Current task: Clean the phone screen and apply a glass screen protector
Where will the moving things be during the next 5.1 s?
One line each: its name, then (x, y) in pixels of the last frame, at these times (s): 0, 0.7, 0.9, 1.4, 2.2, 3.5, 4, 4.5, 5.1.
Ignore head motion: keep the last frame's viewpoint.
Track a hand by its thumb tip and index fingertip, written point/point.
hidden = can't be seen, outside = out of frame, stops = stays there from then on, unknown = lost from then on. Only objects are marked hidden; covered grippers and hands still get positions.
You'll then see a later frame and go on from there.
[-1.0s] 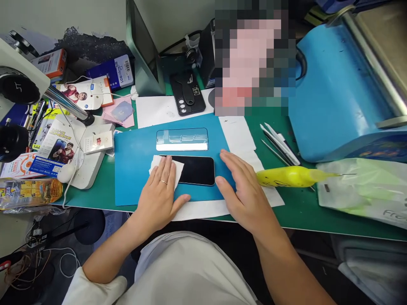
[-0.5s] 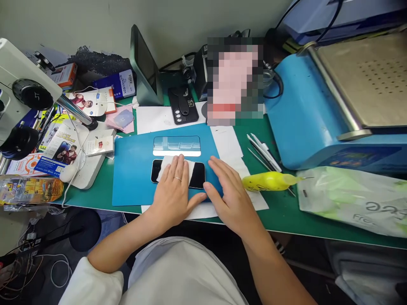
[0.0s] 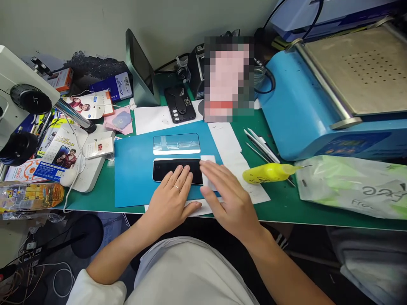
white cleaning wipe: (207, 166) (205, 168) (202, 170) (189, 196) (174, 168) (167, 163) (165, 167) (160, 167) (170, 170)
left hand: (201, 202)/(193, 173) (157, 193)/(157, 171) (160, 194)/(162, 173) (182, 191)/(176, 170) (158, 169)/(165, 158) (201, 196)/(186, 160) (198, 192)/(183, 161) (192, 189)/(177, 159) (199, 198)/(186, 165)
right hand: (199, 188)/(197, 165) (209, 190)/(203, 172) (208, 190)/(199, 174) (196, 191)/(190, 181) (194, 186)/(189, 168) (205, 179)/(200, 162) (207, 180)/(202, 163) (210, 180)/(207, 161) (216, 179)/(214, 159)

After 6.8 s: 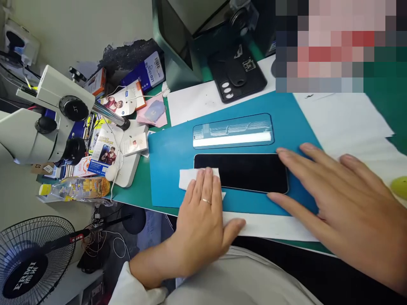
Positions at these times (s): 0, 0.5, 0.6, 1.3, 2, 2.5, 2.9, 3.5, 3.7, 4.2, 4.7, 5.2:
white cleaning wipe: (198, 180) (193, 177) (193, 162) (196, 161) (209, 170) (226, 162) (237, 172) (254, 165) (247, 165) (214, 162) (227, 171) (216, 164)
left hand: (243, 218)/(218, 175) (232, 202)/(216, 164) (230, 198)/(214, 162) (236, 196)/(219, 160) (255, 195)/(240, 157) (281, 204)/(258, 163) (338, 232)/(282, 163) (383, 251)/(308, 167) (374, 249)/(298, 164) (281, 224)/(245, 160) (304, 249)/(268, 166) (288, 238)/(254, 162)
right hand: (271, 197)/(280, 152) (278, 192)/(288, 147) (277, 190)/(290, 146) (274, 190)/(287, 147) (273, 188)/(283, 148) (274, 188)/(279, 148) (278, 188)/(286, 147) (308, 179)/(319, 131) (302, 181)/(298, 138) (307, 180)/(290, 140) (310, 181)/(287, 144) (308, 181)/(294, 141)

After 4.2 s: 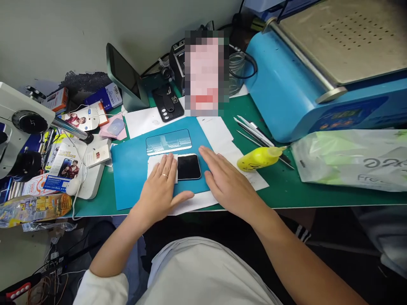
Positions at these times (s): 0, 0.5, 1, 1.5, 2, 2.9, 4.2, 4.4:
white cleaning wipe: (162, 167) (171, 172) (163, 168) (152, 171) (155, 173) (160, 170) (118, 168) (118, 168)
left hand: (198, 200)/(179, 163) (210, 212)/(190, 165) (202, 208)/(183, 163) (186, 198)/(168, 161) (196, 205)/(176, 166) (191, 196)/(183, 170) (155, 157)/(155, 135) (155, 156)/(155, 133)

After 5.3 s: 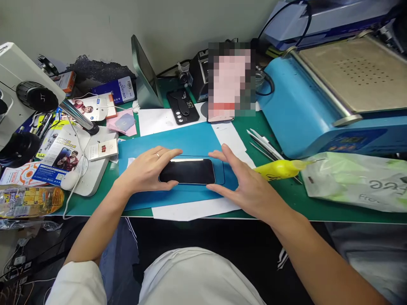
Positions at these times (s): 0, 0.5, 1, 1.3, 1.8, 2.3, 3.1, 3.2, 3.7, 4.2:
glass screen protector: (193, 170) (188, 176) (193, 179) (191, 167) (190, 171) stops
left hand: (175, 179)/(182, 154) (174, 198)/(186, 179) (175, 190)/(186, 166) (180, 184)/(174, 152) (178, 185)/(172, 159) (171, 188)/(169, 160) (170, 185)/(169, 160) stops
right hand: (208, 182)/(222, 142) (229, 187)/(215, 154) (248, 176)/(207, 162) (213, 186)/(216, 150) (208, 181)/(209, 161) (206, 181)/(209, 159) (206, 182)/(207, 153) (207, 182)/(206, 153) (207, 182)/(206, 154) (206, 182)/(204, 155)

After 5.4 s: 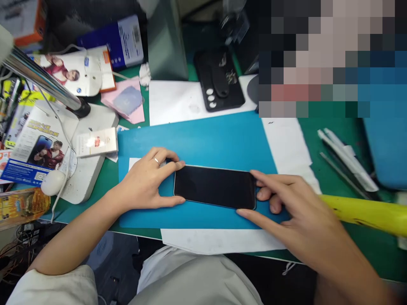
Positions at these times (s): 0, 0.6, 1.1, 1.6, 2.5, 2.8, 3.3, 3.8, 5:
white cleaning wipe: (134, 164) (134, 164) (134, 164) (134, 164) (134, 164) (134, 164) (142, 165) (151, 167) (228, 188)
glass screen protector: (215, 187) (214, 181) stops
left hand: (185, 199)/(186, 167) (182, 196)/(184, 163) (186, 196)/(187, 163) (185, 197)/(185, 165) (184, 195)/(187, 163) (184, 197)/(186, 163) (183, 205)/(184, 164) (152, 172)/(151, 171) (216, 193)/(226, 183)
right hand: (242, 202)/(247, 167) (243, 203)/(242, 167) (248, 205)/(243, 166) (243, 203)/(242, 167) (240, 199)/(242, 167) (236, 199)/(239, 164) (236, 200)/(239, 162) (254, 198)/(259, 162) (264, 205)/(267, 168)

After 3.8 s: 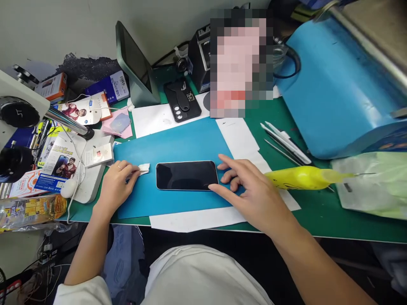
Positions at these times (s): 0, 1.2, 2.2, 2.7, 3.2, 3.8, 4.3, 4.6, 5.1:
white cleaning wipe: (140, 169) (194, 177) (214, 179) (200, 178) (191, 173) (176, 177) (163, 173) (157, 175) (163, 171)
left hand: (140, 172)/(140, 173) (186, 182)/(194, 175) (206, 184)/(210, 180) (187, 185)/(199, 175) (205, 195)/(207, 172) (187, 192)/(192, 171) (177, 193)/(181, 168) (177, 199)/(169, 170) (184, 207)/(177, 175)
right hand: (211, 182)/(213, 156) (215, 185)/(215, 158) (228, 193)/(213, 182) (211, 203)/(203, 180) (208, 195)/(196, 173) (196, 192)/(179, 174) (184, 190)/(166, 175) (177, 196)/(159, 178) (186, 194)/(168, 180)

